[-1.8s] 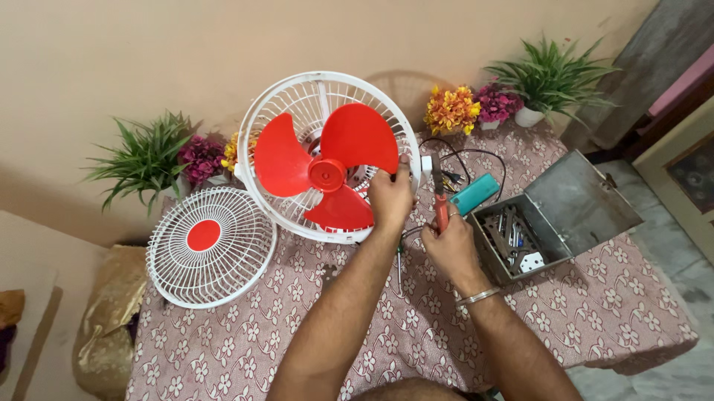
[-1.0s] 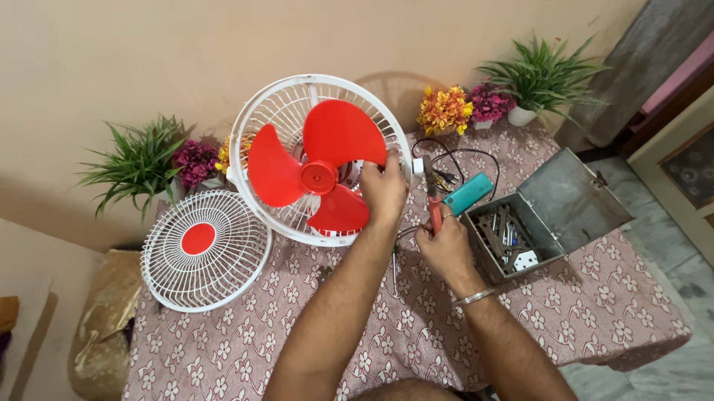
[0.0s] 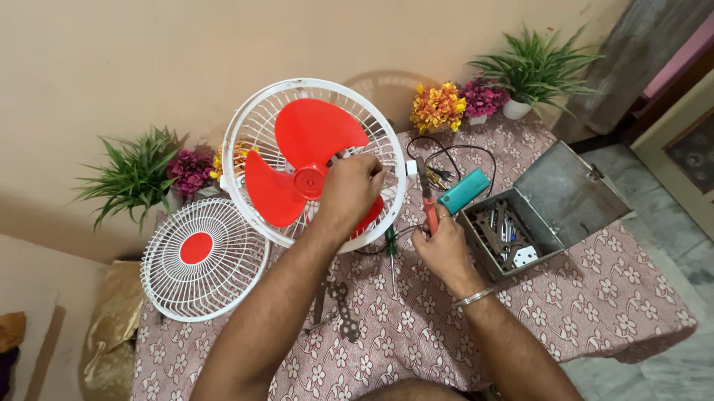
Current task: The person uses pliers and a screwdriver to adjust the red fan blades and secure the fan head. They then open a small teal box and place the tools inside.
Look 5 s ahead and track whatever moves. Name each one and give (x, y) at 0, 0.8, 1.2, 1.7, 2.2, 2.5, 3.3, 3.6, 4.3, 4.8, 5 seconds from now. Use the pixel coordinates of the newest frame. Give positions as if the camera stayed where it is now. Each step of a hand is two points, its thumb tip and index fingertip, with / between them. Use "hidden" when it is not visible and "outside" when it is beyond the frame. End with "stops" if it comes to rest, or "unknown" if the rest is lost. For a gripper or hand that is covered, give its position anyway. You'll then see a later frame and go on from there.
small tester screwdriver with red cap: (382, 170) (393, 170) (394, 168) (395, 168) (395, 168) (394, 168) (395, 167) (396, 167) hidden hidden hidden
left hand: (385, 172)/(378, 174) (390, 178)/(393, 167) (393, 176)/(395, 169) (395, 181)/(390, 178) (392, 177)/(392, 170) (392, 177)/(393, 169) (392, 175)/(392, 172) (389, 174)/(391, 172) (394, 191)/(391, 187) (406, 195)/(388, 179) (405, 213)/(389, 200)

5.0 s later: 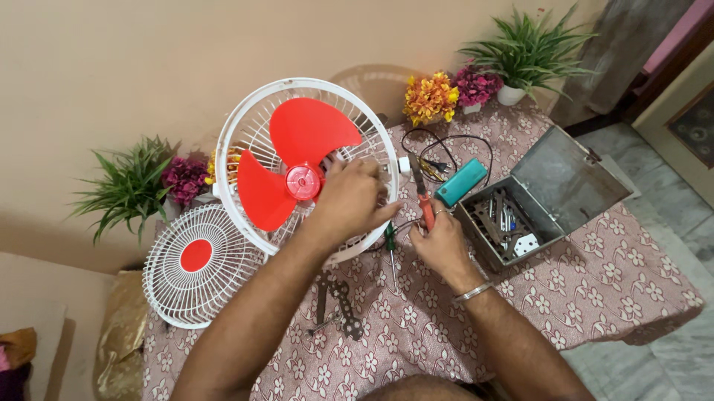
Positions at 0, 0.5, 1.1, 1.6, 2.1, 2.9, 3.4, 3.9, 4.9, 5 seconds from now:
small tester screwdriver with red cap: hidden (380, 167) (385, 253) (306, 317) (305, 344) (312, 337) (318, 333) stops
thin bent metal key tool: (324, 324) (324, 324) hidden hidden hidden (353, 297) (372, 169) (377, 154) hidden hidden
left hand: (397, 209)/(381, 197) (381, 177)/(383, 169) (398, 246)/(395, 236) (315, 312)/(314, 303) (312, 345)/(303, 329) (355, 292)/(364, 285) (363, 159)/(360, 167) (374, 148)/(370, 163) (387, 142)/(376, 147) (386, 154)/(376, 163)

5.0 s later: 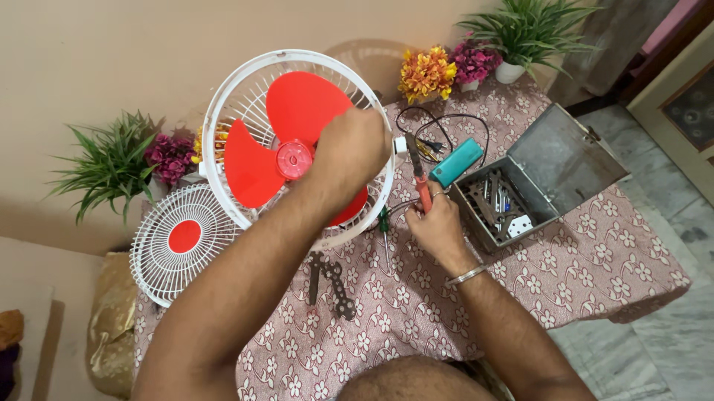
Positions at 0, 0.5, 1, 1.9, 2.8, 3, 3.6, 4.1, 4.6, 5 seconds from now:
thin bent metal key tool: hidden hidden (369, 215) (369, 119) (379, 107) hidden hidden hidden hidden (380, 102)
left hand: (381, 131)/(371, 140) (376, 208)/(374, 179) (375, 200)/(369, 196) (368, 119)/(362, 121) (375, 114)/(373, 110) (373, 113)/(373, 110) (375, 114)/(367, 116) (380, 114)/(369, 115) (379, 112)/(371, 108) (382, 118)/(372, 113)

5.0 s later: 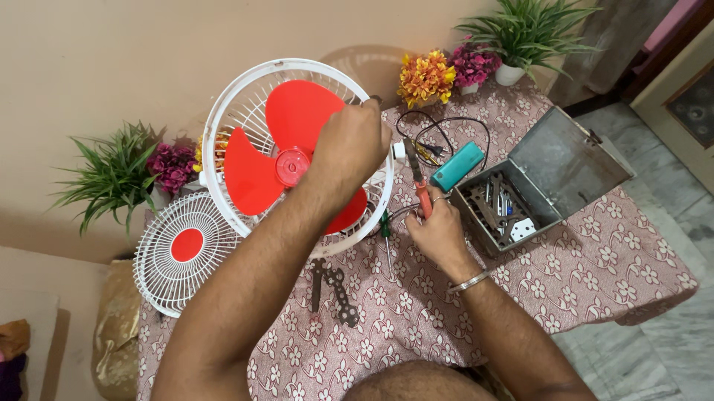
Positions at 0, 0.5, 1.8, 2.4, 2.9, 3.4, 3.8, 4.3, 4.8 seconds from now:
thin bent metal key tool: (377, 109) hidden (411, 270) (362, 172) (367, 110) (375, 104) (377, 103) (379, 136) (366, 115)
left hand: (380, 124)/(369, 120) (401, 235)/(387, 208) (406, 279)/(400, 275) (350, 167)/(352, 159) (370, 117)/(362, 105) (379, 116)/(376, 99) (380, 115)/(374, 104) (385, 139)/(377, 136) (362, 124)/(361, 104)

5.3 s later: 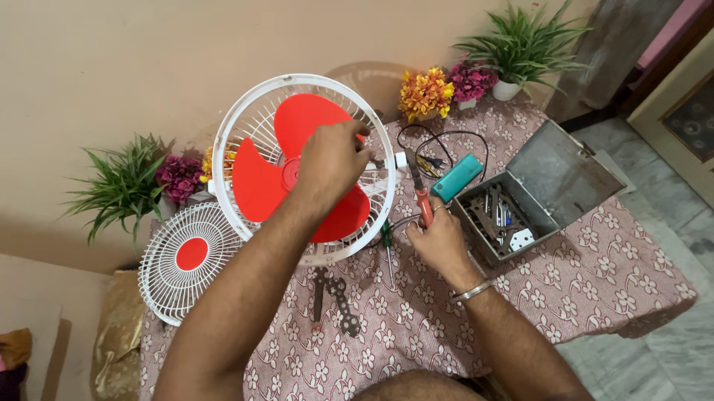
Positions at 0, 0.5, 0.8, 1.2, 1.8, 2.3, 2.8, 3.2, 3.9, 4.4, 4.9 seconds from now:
thin bent metal key tool: (371, 158) (373, 129) (378, 118) (379, 120) (378, 119) (380, 119) hidden hidden (399, 224) (389, 160) (390, 159)
left hand: (368, 152)/(365, 134) (374, 144)/(371, 126) (376, 144)/(373, 133) (378, 143)/(377, 130) (380, 134)/(376, 119) (379, 135)/(378, 124) (387, 170)/(372, 138) (391, 187)/(374, 147) (408, 217)/(385, 178) (396, 167)/(394, 150) (396, 168)/(393, 148)

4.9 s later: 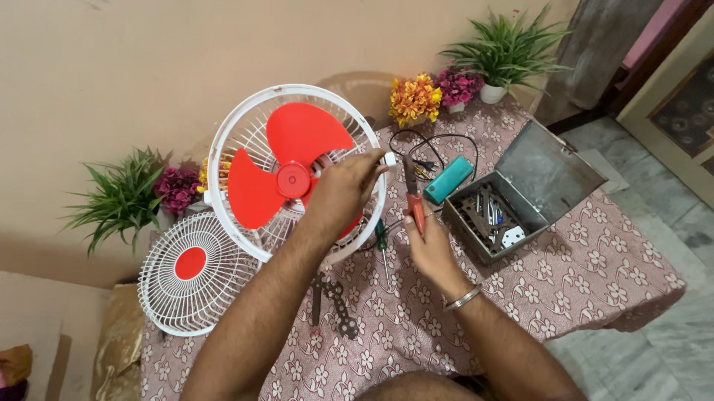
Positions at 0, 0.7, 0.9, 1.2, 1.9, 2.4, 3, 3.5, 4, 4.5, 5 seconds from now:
thin bent metal key tool: (378, 163) (377, 163) (378, 162) (375, 164) (375, 166) (375, 164) (373, 167) (373, 167) (373, 167) (370, 167) (355, 160)
left hand: (384, 171)/(381, 152) (382, 170)/(379, 153) (383, 168)/(379, 152) (381, 169)/(379, 152) (382, 171)/(378, 153) (382, 172)/(378, 153) (380, 172)/(377, 154) (380, 173)/(377, 154) (380, 173)/(375, 155) (377, 174)/(372, 154) (367, 162)/(365, 143)
right hand: (409, 221)/(411, 206) (410, 224)/(423, 196) (410, 222)/(421, 192) (412, 213)/(420, 193) (413, 208)/(416, 192) (412, 212)/(414, 198) (412, 215)/(414, 194) (411, 207)/(414, 197) (407, 208)/(413, 193) (406, 210)/(410, 203) (403, 209)/(412, 208)

